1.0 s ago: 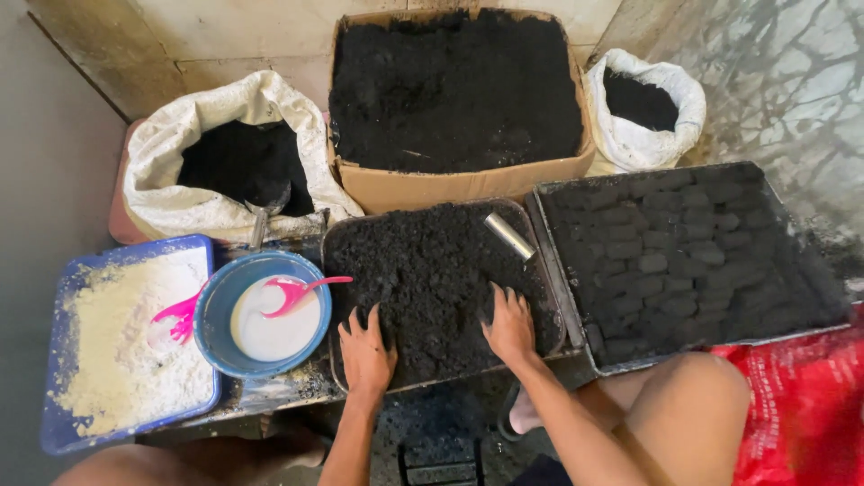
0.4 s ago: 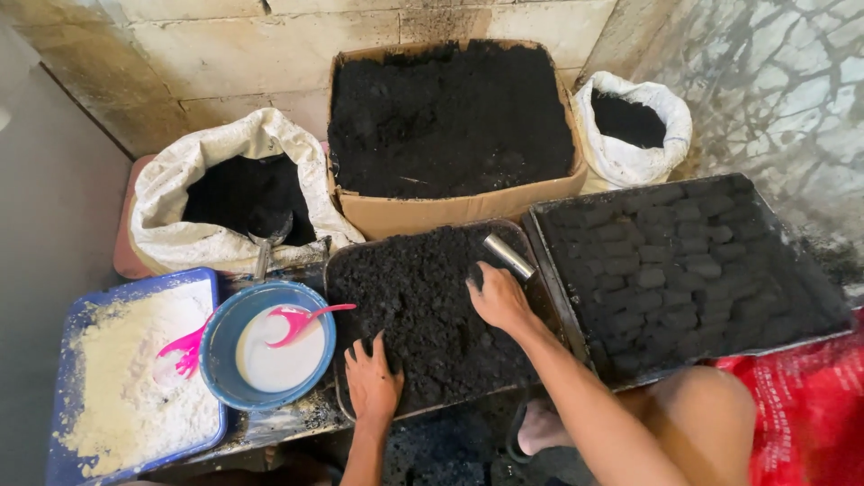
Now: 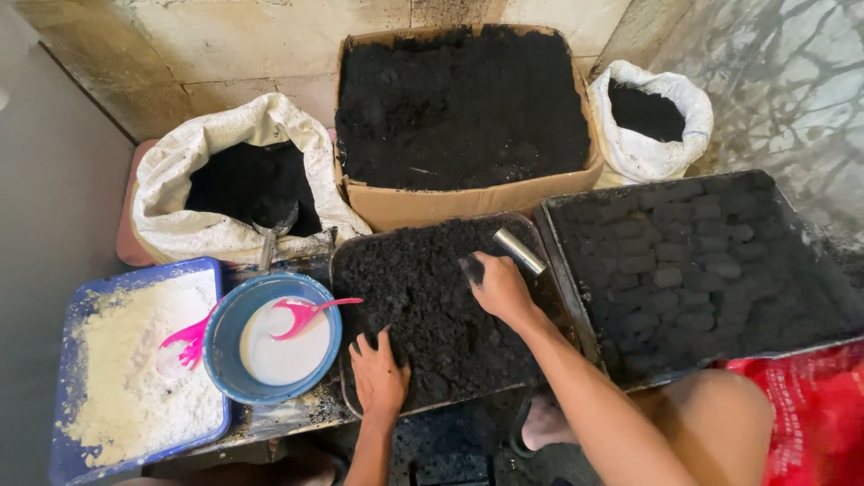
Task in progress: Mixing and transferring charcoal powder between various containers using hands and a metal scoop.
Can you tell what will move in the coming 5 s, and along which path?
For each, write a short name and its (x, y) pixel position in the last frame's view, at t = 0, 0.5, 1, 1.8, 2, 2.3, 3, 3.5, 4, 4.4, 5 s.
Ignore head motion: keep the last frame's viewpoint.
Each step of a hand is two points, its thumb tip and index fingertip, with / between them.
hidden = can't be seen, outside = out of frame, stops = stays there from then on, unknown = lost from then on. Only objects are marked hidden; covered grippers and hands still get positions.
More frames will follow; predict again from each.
damp black charcoal mixture: (435, 311) (437, 308) (450, 308) (451, 303) (452, 304) (451, 306) (451, 305) (451, 307) (451, 308) (449, 307) (441, 309)
left hand: (401, 364)/(387, 329) (401, 362)/(389, 328) (420, 352)/(384, 309) (432, 287)/(423, 269) (435, 279)/(426, 257) (435, 284)/(434, 270) (423, 281)/(428, 257) (429, 272)/(418, 255) (432, 279)/(421, 292) (419, 290)/(416, 265) (400, 326)/(398, 284)
right hand: (474, 276)/(472, 265) (483, 280)/(478, 271) (448, 341)/(472, 275) (455, 332)/(462, 295) (454, 331)/(463, 295) (454, 329)/(464, 296) (453, 326)/(464, 295) (454, 328)/(463, 295) (454, 327)/(463, 293) (455, 328)/(464, 293) (464, 309)/(471, 291)

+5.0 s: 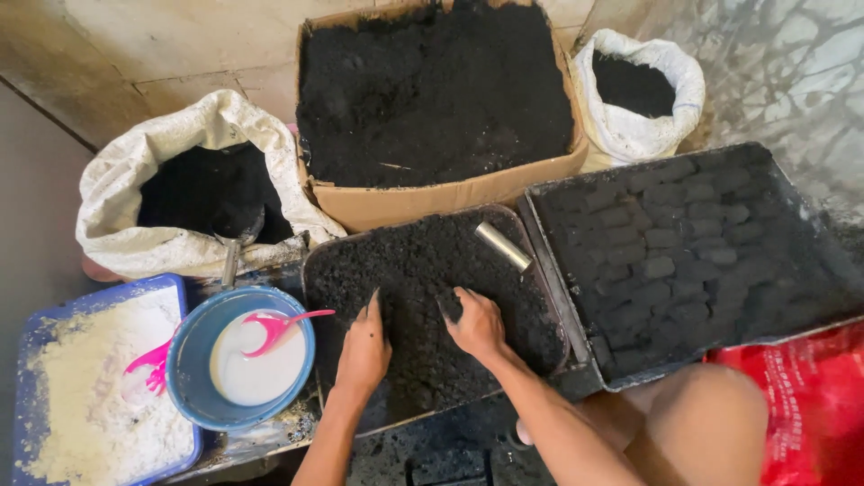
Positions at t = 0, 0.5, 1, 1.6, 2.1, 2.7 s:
damp black charcoal mixture: (425, 313) (422, 316) (424, 328) (425, 322) (425, 307) (417, 286)
left hand: (382, 335)/(377, 290) (401, 303)/(390, 292) (366, 297)/(362, 278) (390, 315)/(385, 275) (416, 343)/(386, 293) (399, 323)/(382, 287)
right hand: (451, 310)/(457, 290) (476, 281)/(479, 258) (484, 278)/(484, 229) (477, 288)/(474, 263) (461, 333)/(459, 291) (450, 279)/(452, 256)

